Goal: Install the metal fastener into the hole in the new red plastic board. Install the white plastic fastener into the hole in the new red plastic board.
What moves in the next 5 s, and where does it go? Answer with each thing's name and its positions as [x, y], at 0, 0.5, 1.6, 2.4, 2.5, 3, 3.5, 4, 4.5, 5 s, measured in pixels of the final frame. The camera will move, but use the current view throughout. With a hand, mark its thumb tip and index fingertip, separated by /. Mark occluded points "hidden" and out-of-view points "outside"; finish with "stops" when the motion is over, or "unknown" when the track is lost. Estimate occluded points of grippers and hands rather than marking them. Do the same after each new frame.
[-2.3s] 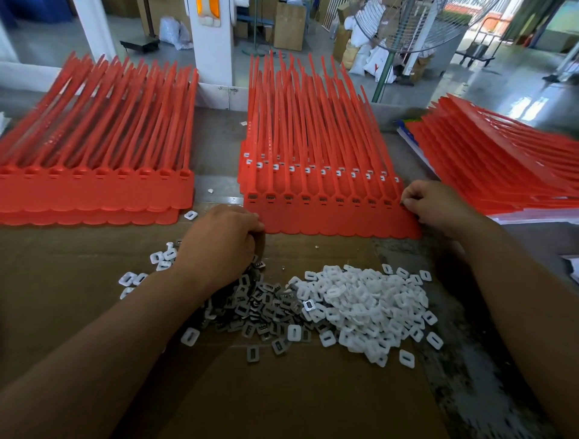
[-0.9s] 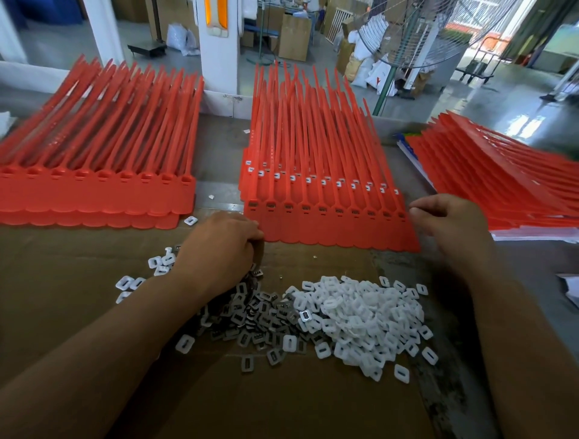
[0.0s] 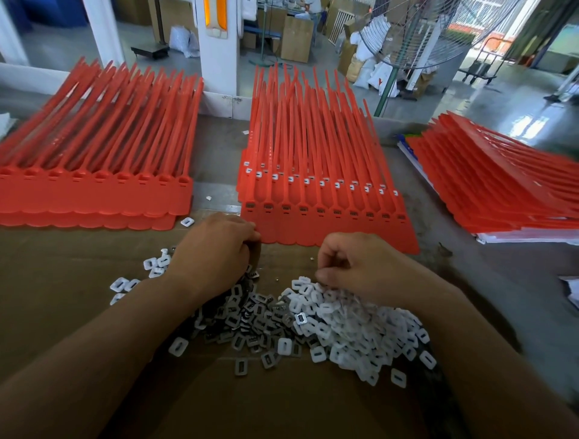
white plastic fastener: hidden [320, 269] [265, 200] [248, 204] stops
left hand: [235, 239]/[258, 228] [237, 240]/[260, 228] [241, 240]/[259, 237] [238, 244]/[259, 235] [238, 244]/[259, 236] [237, 246]/[259, 235] [239, 243]/[257, 241] [237, 241]/[258, 233] stops
right hand: [309, 272]/[316, 274] [312, 273]/[316, 269] [262, 197]/[258, 195] [249, 199]/[239, 200] [250, 199]/[239, 199] [244, 206]/[254, 188] [258, 198]/[249, 199] [283, 271]/[279, 266] [297, 285]/[285, 276] [295, 259]/[287, 265]

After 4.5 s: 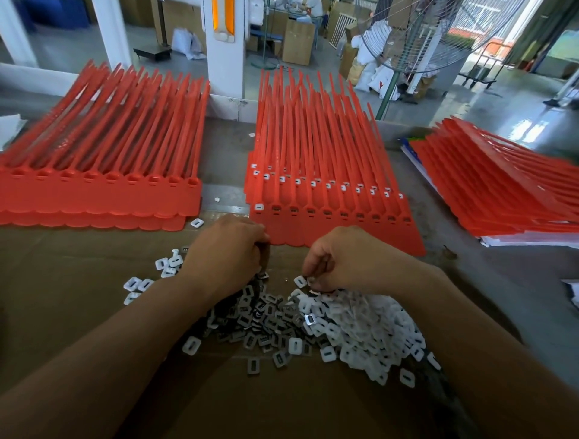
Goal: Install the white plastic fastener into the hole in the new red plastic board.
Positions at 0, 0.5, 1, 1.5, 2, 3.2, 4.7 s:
white plastic fastener: [311, 280] [310, 270] [286, 204] [276, 208] stops
right hand: [307, 286]/[295, 276] [305, 260]/[297, 266] [285, 197]/[280, 202] [282, 204]/[279, 210] [268, 210]/[279, 205] [315, 253]/[314, 253] [300, 200]/[296, 197]

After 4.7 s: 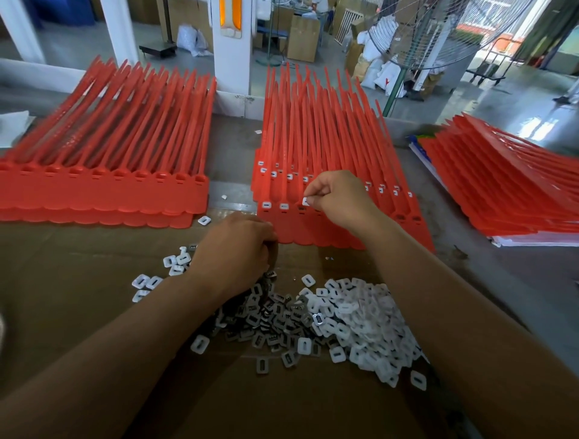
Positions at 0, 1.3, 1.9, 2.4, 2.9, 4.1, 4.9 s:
white plastic fastener: [307, 201] [298, 210] stops
white plastic fastener: [308, 280] [308, 280] [308, 280] [304, 281] hidden [315, 211] [314, 210]
right hand: [306, 199]/[302, 196] [290, 209]/[303, 195] [300, 218]/[295, 212] [301, 284]/[286, 274] [304, 261]/[300, 265] [320, 206]/[318, 213] [319, 207]/[318, 196]

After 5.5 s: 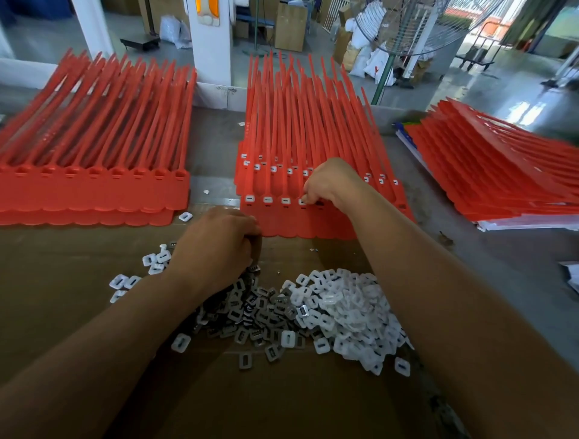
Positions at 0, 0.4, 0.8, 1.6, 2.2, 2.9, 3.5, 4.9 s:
white plastic fastener: hidden hidden hidden [317, 270] [318, 256] [329, 196] [321, 203] [321, 201]
right hand: [295, 176]/[305, 179] [301, 198]/[301, 194] [298, 207]/[302, 203] [306, 265]/[308, 263] [309, 250]/[312, 249] [332, 189]/[323, 190] [319, 199]/[315, 196] [295, 260]/[296, 259]

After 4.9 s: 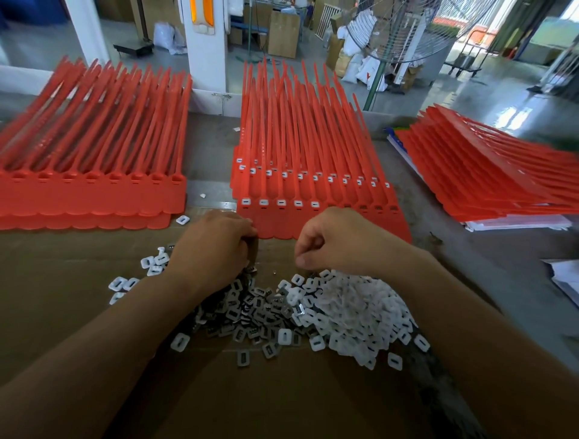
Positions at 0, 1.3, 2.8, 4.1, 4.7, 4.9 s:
right hand: [289, 260]/[290, 260] [334, 195]/[328, 197] [336, 198]/[330, 200] [325, 244]/[325, 242] [322, 247]/[321, 248] [328, 256]/[329, 256]

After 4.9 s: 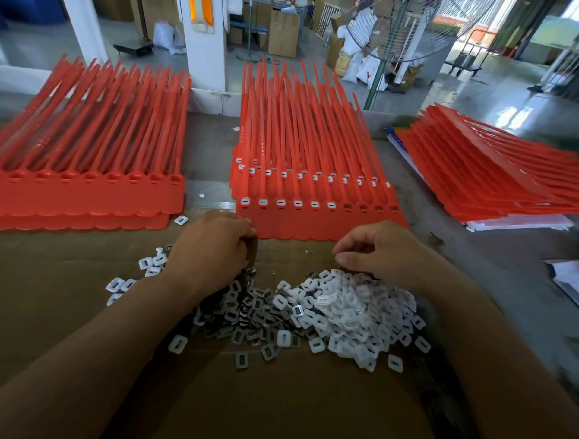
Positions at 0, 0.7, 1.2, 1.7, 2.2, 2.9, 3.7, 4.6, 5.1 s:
white plastic fastener: hidden hidden [350, 274] [352, 262] [354, 248] [359, 210] [349, 207] stops
right hand: [327, 256]/[329, 256] [339, 262]/[338, 259] [345, 276]/[347, 272] [343, 257]/[341, 260] [348, 248]/[344, 238] [355, 207]/[354, 204] [348, 201]/[344, 204] [343, 203]/[348, 193] [349, 196]/[349, 194]

